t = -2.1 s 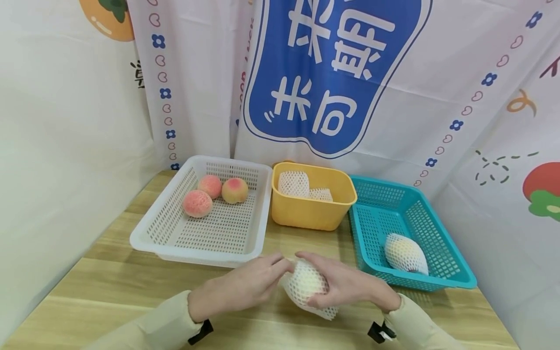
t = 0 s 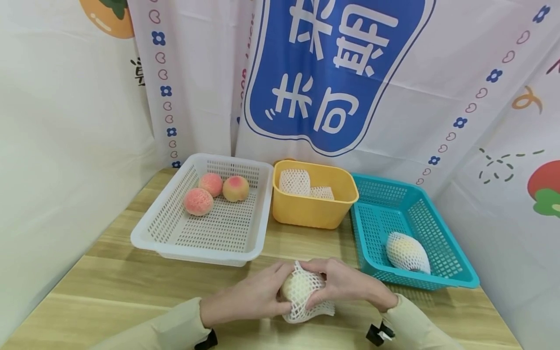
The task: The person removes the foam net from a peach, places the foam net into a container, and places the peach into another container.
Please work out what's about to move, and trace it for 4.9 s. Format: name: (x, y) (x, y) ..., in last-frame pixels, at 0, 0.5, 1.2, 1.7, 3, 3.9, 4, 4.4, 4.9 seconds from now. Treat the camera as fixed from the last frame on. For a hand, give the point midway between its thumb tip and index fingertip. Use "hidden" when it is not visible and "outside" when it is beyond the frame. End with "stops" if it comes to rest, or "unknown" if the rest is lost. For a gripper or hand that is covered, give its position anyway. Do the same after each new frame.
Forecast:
pink and cream peach: (298, 289) (295, 294) (290, 292) (291, 286) (279, 228) (252, 179) (251, 179) (248, 181) (241, 191)
white foam net: (305, 294) (307, 296) (321, 297) (331, 292) (341, 201) (333, 170) (332, 171) (329, 174) (325, 180)
left hand: (288, 286) (287, 294) (289, 290) (293, 284) (279, 227) (251, 177) (250, 176) (246, 179) (239, 191)
right hand: (293, 283) (291, 286) (310, 291) (317, 279) (336, 185) (337, 161) (336, 162) (333, 164) (328, 169)

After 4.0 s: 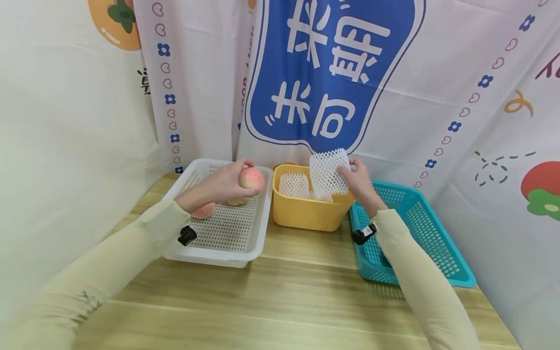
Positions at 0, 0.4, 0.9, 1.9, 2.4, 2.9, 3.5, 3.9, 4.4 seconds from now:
pink and cream peach: (251, 181) (248, 183) (241, 193) (233, 205) (228, 208) stops
white foam net: (329, 173) (326, 177) (323, 182) (326, 189) stops
left hand: (250, 178) (247, 181) (240, 193) (236, 203) (230, 208) (229, 207) (242, 194) (251, 189) (257, 205)
right hand: (333, 165) (331, 167) (327, 172) (325, 170) (323, 175) (319, 182) (321, 178) (328, 184) (351, 199)

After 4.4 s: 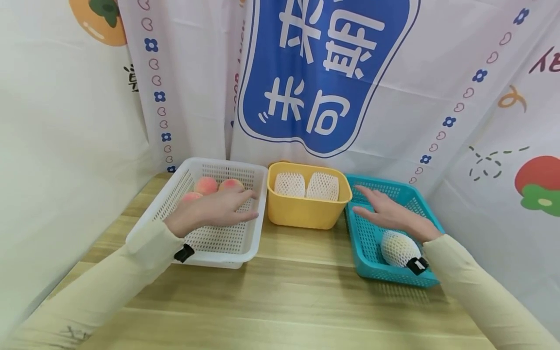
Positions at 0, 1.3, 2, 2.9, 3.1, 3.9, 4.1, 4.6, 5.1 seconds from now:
yellow and pink peach: (399, 249) (399, 249) (396, 248) (392, 244) (392, 237) (360, 224) (350, 232) (319, 263) (307, 284)
white foam net: (401, 250) (401, 250) (394, 248) (389, 245) (389, 239) (351, 223) (337, 230) (308, 261) (300, 281)
left hand: (251, 205) (250, 235) (245, 246) (244, 246) (244, 246) (273, 247) (283, 252) (285, 258) (279, 270)
right hand: (347, 197) (380, 233) (382, 242) (380, 242) (379, 234) (351, 223) (339, 231) (310, 263) (298, 284)

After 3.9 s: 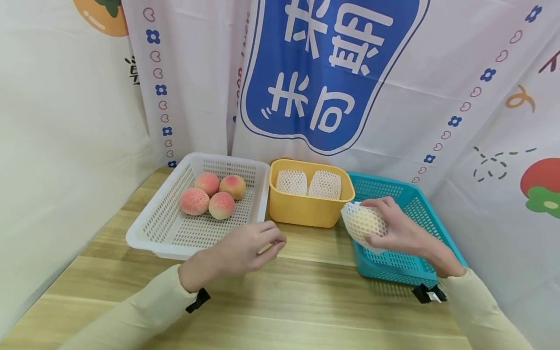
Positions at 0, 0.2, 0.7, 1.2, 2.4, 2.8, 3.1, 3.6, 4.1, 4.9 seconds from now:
yellow and pink peach: (366, 225) (356, 233) (325, 264) (311, 285) (301, 287) (299, 285) (297, 284) (293, 283) (289, 285) (285, 282)
white foam net: (364, 227) (353, 234) (323, 265) (310, 286) (299, 289) (298, 287) (297, 286) (297, 283) stops
left hand: (276, 246) (286, 251) (287, 256) (281, 269) (274, 287) (282, 287) (280, 286) (279, 280) (276, 286) (278, 278)
right hand: (354, 222) (343, 231) (313, 262) (300, 283) (289, 285) (288, 281) (287, 278) (287, 272) (288, 274) (292, 277)

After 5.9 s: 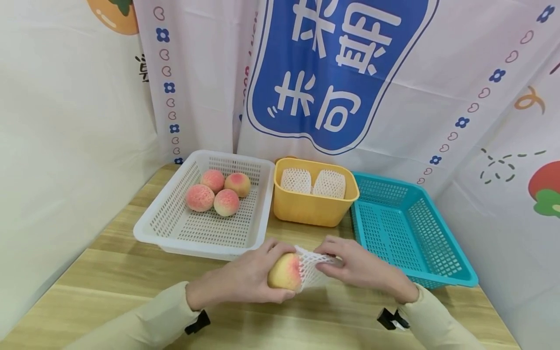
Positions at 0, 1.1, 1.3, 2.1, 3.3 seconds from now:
yellow and pink peach: (285, 274) (263, 210) (256, 202) (220, 199) (190, 219)
white foam net: (315, 268) (314, 203) (313, 189) (309, 167) (306, 178)
left hand: (288, 272) (265, 208) (257, 200) (221, 199) (188, 214)
right hand: (306, 264) (310, 191) (311, 180) (314, 156) (308, 173)

